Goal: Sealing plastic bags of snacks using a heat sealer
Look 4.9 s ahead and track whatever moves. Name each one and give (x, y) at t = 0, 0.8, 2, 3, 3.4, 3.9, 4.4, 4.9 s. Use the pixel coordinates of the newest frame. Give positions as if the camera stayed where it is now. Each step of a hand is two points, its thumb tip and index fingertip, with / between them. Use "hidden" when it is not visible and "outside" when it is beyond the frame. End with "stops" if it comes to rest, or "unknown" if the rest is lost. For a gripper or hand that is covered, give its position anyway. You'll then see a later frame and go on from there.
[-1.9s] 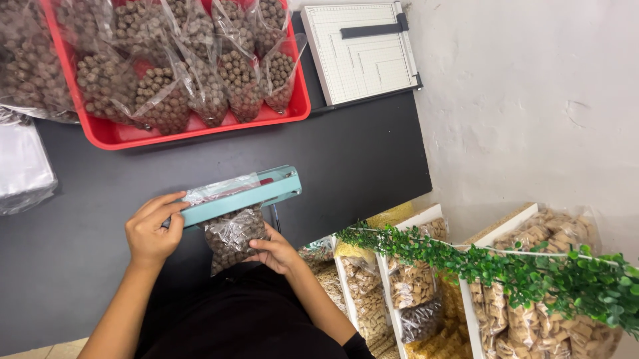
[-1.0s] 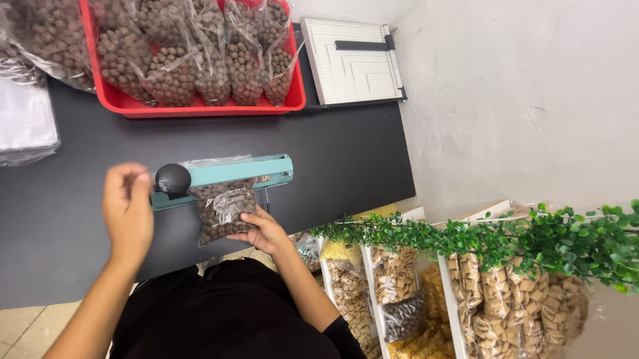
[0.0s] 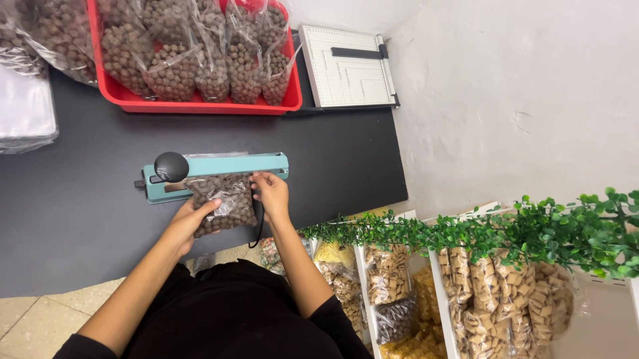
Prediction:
clear bag of brown snack balls: (222, 202) (222, 203) (222, 210) (195, 228) (236, 207) (319, 159) stops
left hand: (221, 197)/(213, 193) (220, 197)/(215, 197) (221, 219)/(214, 200) (179, 259)/(163, 219) (170, 230)/(181, 219) unknown
right hand: (254, 174)/(253, 173) (251, 173)/(253, 179) (253, 183)/(249, 183) (205, 262)/(197, 227) (239, 233)/(250, 203) (323, 169)/(336, 158) (315, 168)/(320, 162) (294, 149)/(292, 142)

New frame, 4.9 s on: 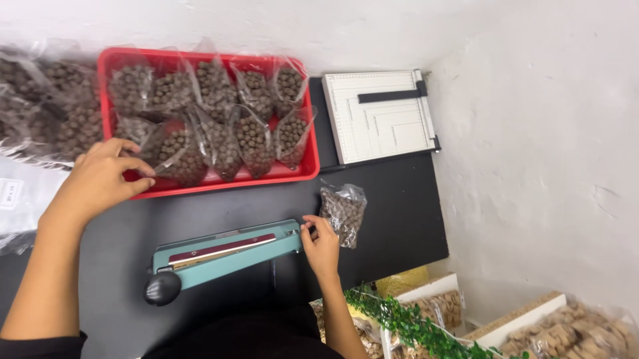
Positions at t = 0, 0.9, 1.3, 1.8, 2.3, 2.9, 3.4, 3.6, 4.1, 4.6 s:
clear bag of brown snack balls: (133, 140) (95, 194) (182, 347) (190, 311) (203, 307) (197, 304) (198, 310) (195, 314) (191, 315) (186, 315)
left hand: (149, 183)/(152, 178) outside/(14, 241) outside (142, 343)/(140, 335) (174, 326)/(171, 322) (162, 332)/(162, 292) (197, 331)/(195, 285) (188, 334)/(185, 300) (180, 333)/(174, 306) (157, 324)/(153, 325)
right hand: (306, 227)/(304, 219) (285, 233)/(282, 228) (203, 340)/(199, 321) (214, 321)/(216, 323) (226, 310)/(226, 311) (226, 330)/(233, 295) (197, 325)/(200, 291) (196, 329)/(200, 297) (205, 332)/(212, 297) (222, 308)/(225, 306)

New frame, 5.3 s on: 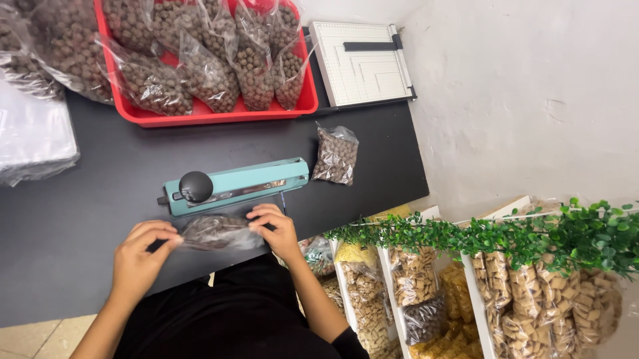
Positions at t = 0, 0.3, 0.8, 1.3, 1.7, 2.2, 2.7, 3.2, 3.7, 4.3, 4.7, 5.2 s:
clear bag of brown snack balls: (215, 232) (211, 234) (208, 226) (208, 226) (212, 223) (216, 222) (235, 214) stops
left hand: (179, 239)/(177, 242) (175, 240)/(173, 245) (173, 223)/(169, 229) (210, 213)/(194, 207) (206, 201)/(218, 196) (234, 188)/(230, 196) (239, 167)/(239, 173) (238, 173)/(237, 176) (205, 179)/(220, 166) (214, 203)/(223, 168) (217, 201)/(228, 167) (212, 196)/(238, 172)
right hand: (250, 226)/(250, 227) (248, 228)/(248, 229) (249, 216)/(246, 217) (245, 205)/(243, 210) (247, 204)/(245, 198) (222, 246)/(222, 207) (248, 216)/(244, 198) (247, 230)/(249, 204) (251, 226)/(249, 206) stops

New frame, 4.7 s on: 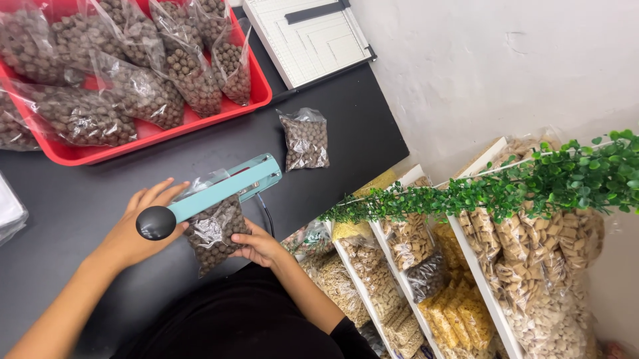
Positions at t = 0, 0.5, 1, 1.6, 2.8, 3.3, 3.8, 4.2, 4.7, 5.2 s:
left hand: (186, 226)/(188, 186) (183, 218)/(203, 186) (211, 216)/(224, 191) (225, 212)/(238, 167) (232, 175)/(227, 176) (230, 168)/(230, 169) (226, 174)/(221, 176) (226, 176)/(214, 184) (220, 178)/(213, 181) (216, 177)/(209, 177)
right hand: (232, 238)/(226, 216) (234, 235)/(229, 213) (232, 235)/(228, 212) (231, 236)/(228, 212) (229, 239)/(228, 212) (231, 240)/(229, 212) (233, 237)/(230, 212) (232, 236)/(229, 212) (239, 206)/(236, 202) (237, 188)/(236, 191)

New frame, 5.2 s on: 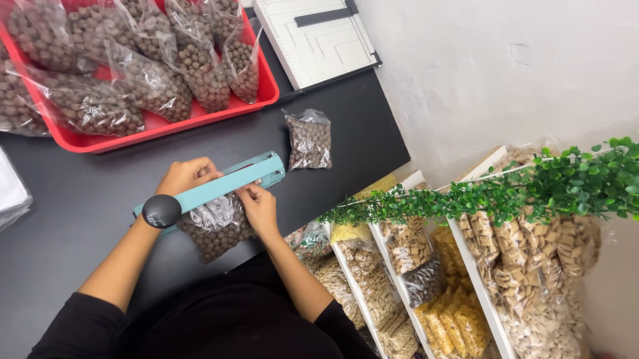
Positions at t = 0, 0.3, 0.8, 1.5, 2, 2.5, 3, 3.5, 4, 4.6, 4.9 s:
clear bag of brown snack balls: (216, 224) (216, 224) (202, 245) (199, 242) (198, 235) (201, 238) (201, 238) (204, 248) (224, 230) (224, 229) (219, 227)
left hand: (219, 176)/(213, 176) (161, 213)/(169, 212) (160, 260)/(161, 261) (163, 247)/(166, 250) (158, 247)/(162, 252) (195, 227)/(179, 232) (204, 234)/(193, 226) (203, 220)/(204, 217) (202, 206)/(207, 199) (227, 183)/(220, 183) (236, 173)/(227, 180)
right hand: (239, 188)/(238, 191) (244, 190)/(238, 192) (244, 230)/(238, 233) (235, 232)/(234, 232) (240, 222)/(239, 223) (238, 220)/(237, 222) (236, 209)/(230, 203) (223, 255)/(209, 222) (238, 227)/(232, 220) (237, 226)/(230, 215) (232, 221)/(233, 211)

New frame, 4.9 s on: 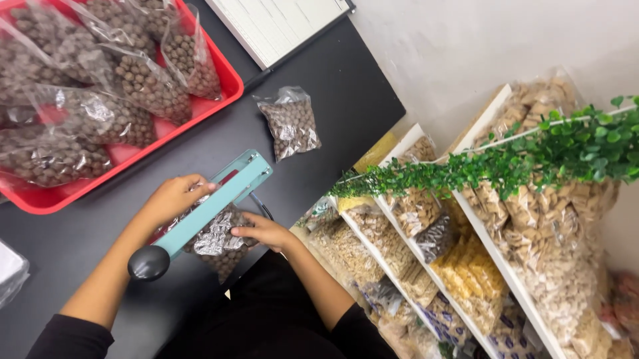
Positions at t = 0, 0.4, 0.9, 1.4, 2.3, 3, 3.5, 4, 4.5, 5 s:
left hand: (217, 186)/(211, 192) (217, 185)/(219, 185) (181, 222)/(179, 214) (166, 230)/(162, 226) (224, 241)/(230, 212) (231, 246)/(226, 191) (206, 227)/(206, 188) (222, 224)/(220, 192) (156, 215)/(156, 208) (180, 250)/(183, 266)
right hand: (228, 231)/(229, 217) (230, 239)/(226, 216) (241, 243)/(230, 219) (241, 244)/(230, 221) (240, 223)/(229, 216) stops

